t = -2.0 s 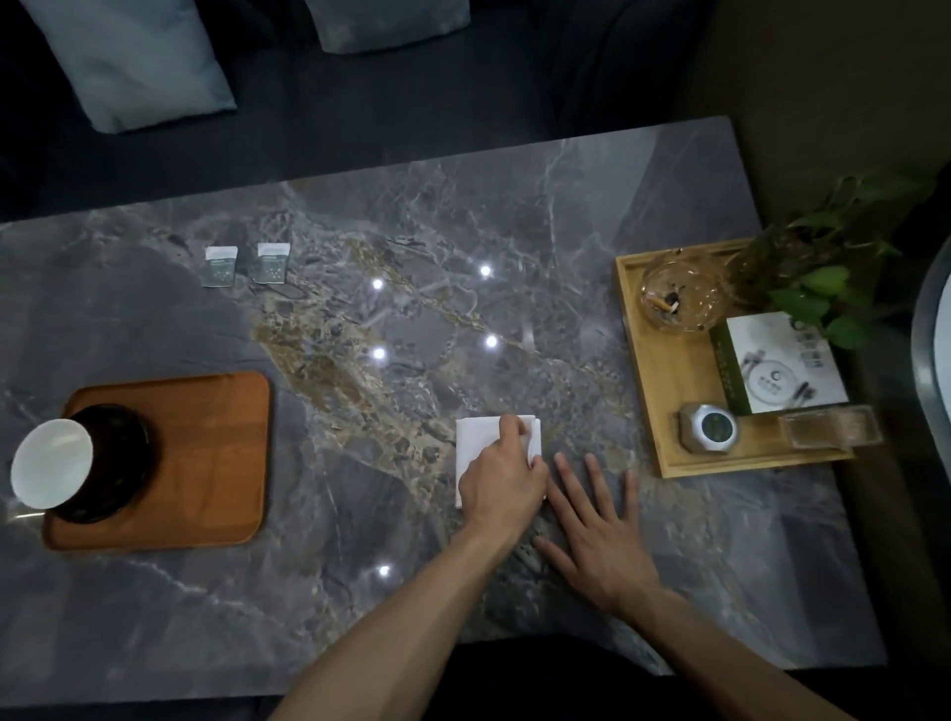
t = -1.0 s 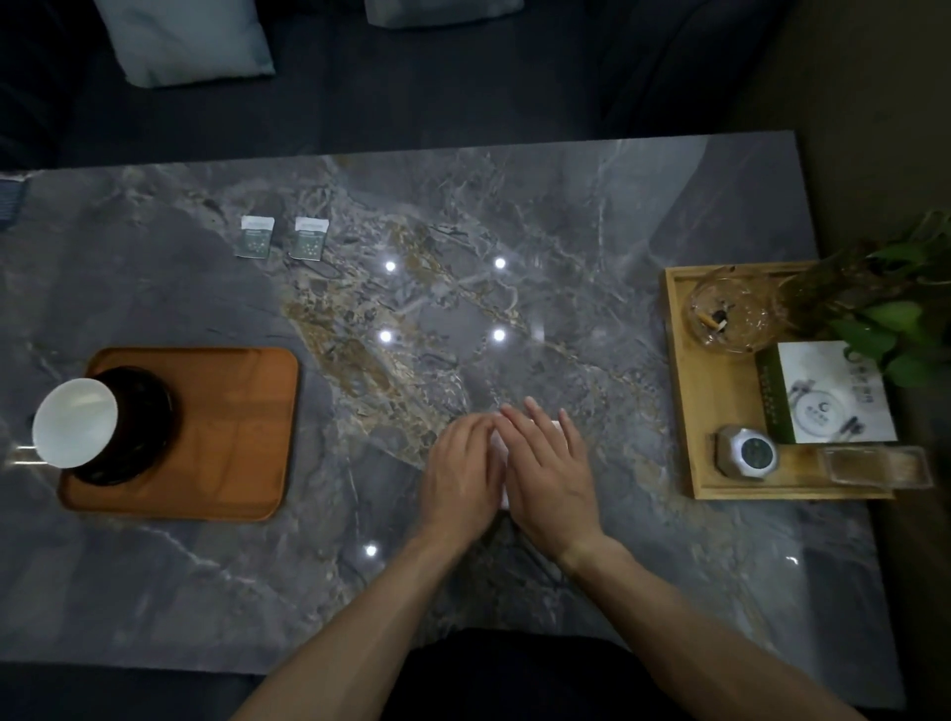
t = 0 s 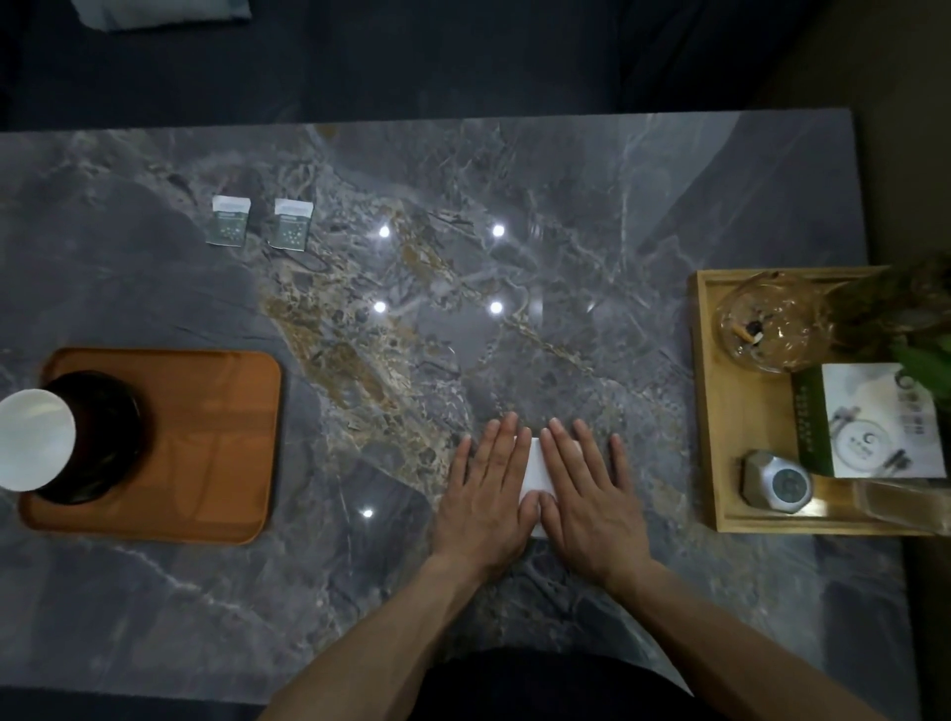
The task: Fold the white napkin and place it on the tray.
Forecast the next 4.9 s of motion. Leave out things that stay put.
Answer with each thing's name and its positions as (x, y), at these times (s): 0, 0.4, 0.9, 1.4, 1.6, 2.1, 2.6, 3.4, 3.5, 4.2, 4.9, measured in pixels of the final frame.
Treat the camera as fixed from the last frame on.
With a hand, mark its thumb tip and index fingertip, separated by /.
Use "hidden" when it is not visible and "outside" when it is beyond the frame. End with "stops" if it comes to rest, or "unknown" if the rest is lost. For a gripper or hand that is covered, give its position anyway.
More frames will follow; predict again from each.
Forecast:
folded white napkin: (536, 480) (534, 478) (530, 492) (530, 491) (524, 493) (537, 506) (554, 607) (347, 697) (308, 696) (56, 568) (187, 504)
left hand: (530, 491)/(513, 428) (532, 487)/(518, 426) (527, 516)/(501, 451) (527, 511)/(507, 448) (524, 513)/(484, 443) (522, 526)/(489, 504) (510, 547)/(515, 529) (205, 651)/(265, 613) (141, 666)/(205, 630) outside/(39, 526) (136, 496)/(150, 464)
right hand: (542, 493)/(552, 433) (543, 491)/(551, 433) (543, 503)/(550, 439) (538, 502)/(549, 439) (532, 504)/(546, 431) (555, 502)/(562, 475) (597, 555)/(561, 548) (421, 636)/(406, 609) (362, 623)/(378, 607) (63, 534)/(63, 548) (204, 493)/(213, 476)

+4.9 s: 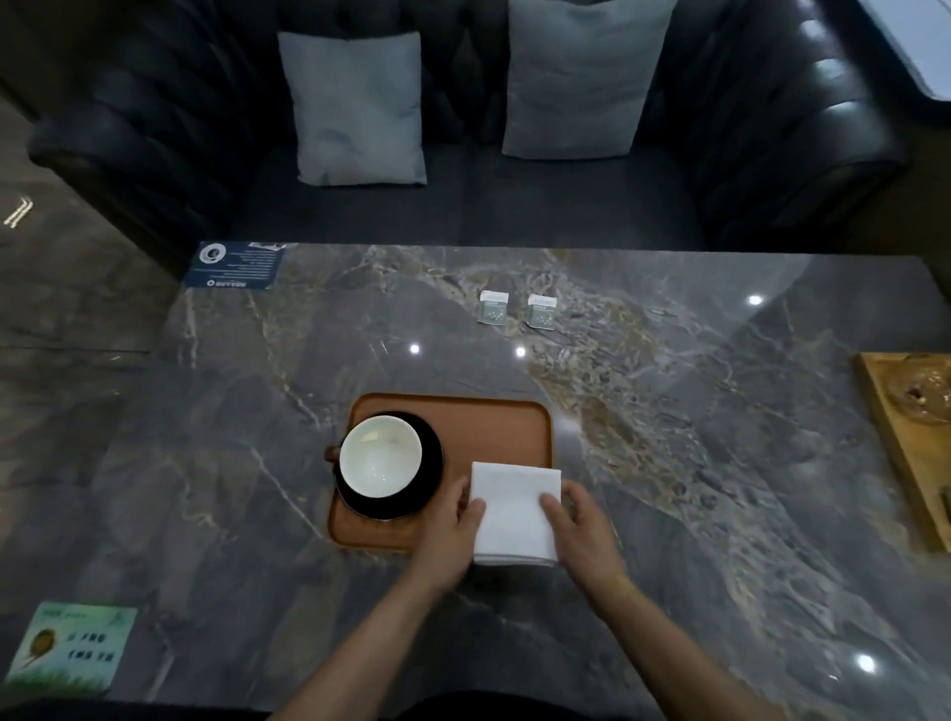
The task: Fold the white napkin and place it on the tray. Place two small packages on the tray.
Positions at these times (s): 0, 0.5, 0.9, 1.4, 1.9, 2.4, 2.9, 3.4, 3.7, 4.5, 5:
small green and white packet: (492, 308) (492, 308) (492, 308) (492, 308) (492, 308) (492, 308) (492, 308) (492, 308) (495, 308) (491, 309) (474, 361)
small green and white packet: (541, 312) (541, 312) (541, 312) (541, 312) (541, 312) (541, 312) (541, 312) (541, 312) (539, 312) (546, 320) (538, 377)
left hand: (480, 502)/(478, 479) (489, 530)/(467, 470) (488, 533)/(465, 471) (482, 553)/(477, 508) (479, 577)/(475, 507) (472, 578)/(479, 516) (481, 427)/(480, 421) (469, 313)/(468, 302) (484, 314)/(486, 295) (493, 311)/(486, 301) (475, 362)/(469, 359)
right hand: (541, 499)/(541, 488) (533, 533)/(549, 474) (534, 534)/(554, 491) (543, 587)/(547, 538) (544, 603)/(545, 550) (546, 597)/(544, 557) (559, 449)/(557, 442) (553, 317)/(551, 307) (538, 311)/(540, 288) (548, 323)/(554, 319) (541, 380)/(550, 384)

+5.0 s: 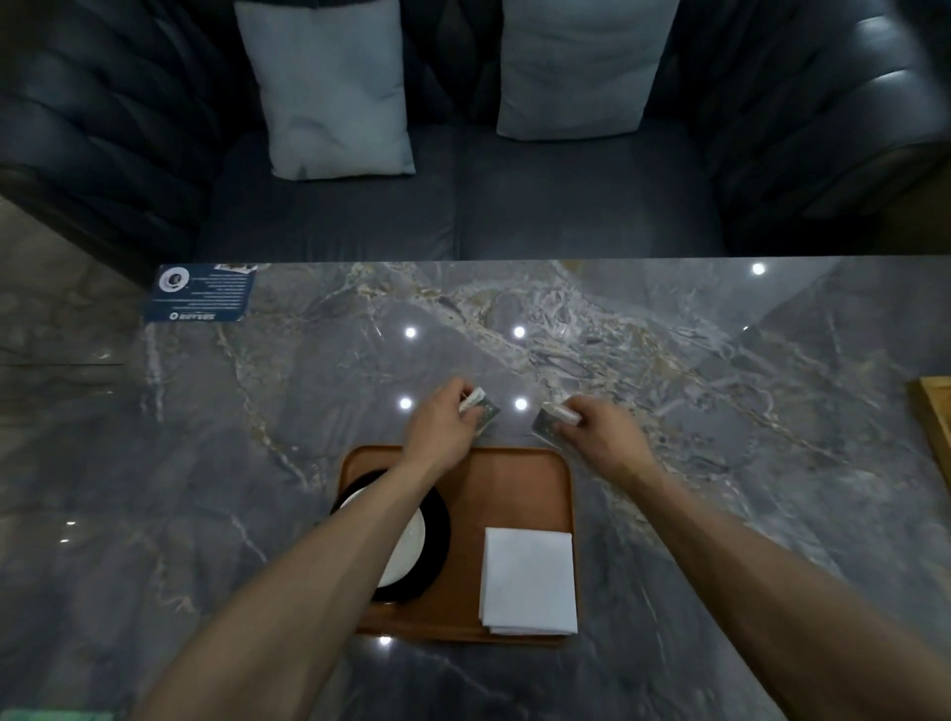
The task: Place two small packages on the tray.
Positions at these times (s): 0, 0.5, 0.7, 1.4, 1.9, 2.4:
small green and white packet: (480, 409) (498, 487) (502, 487) (509, 483) stops
small green and white packet: (554, 424) (546, 494) (545, 494) (536, 487) stops
left hand: (481, 411)/(474, 409) (494, 480)/(499, 474) (500, 476)/(503, 470) (503, 484)/(506, 456) stops
right hand: (559, 430)/(570, 436) (554, 486)/(550, 478) (551, 487)/(552, 474) (545, 506)/(546, 473) (542, 506)/(543, 463) (541, 499)/(540, 457)

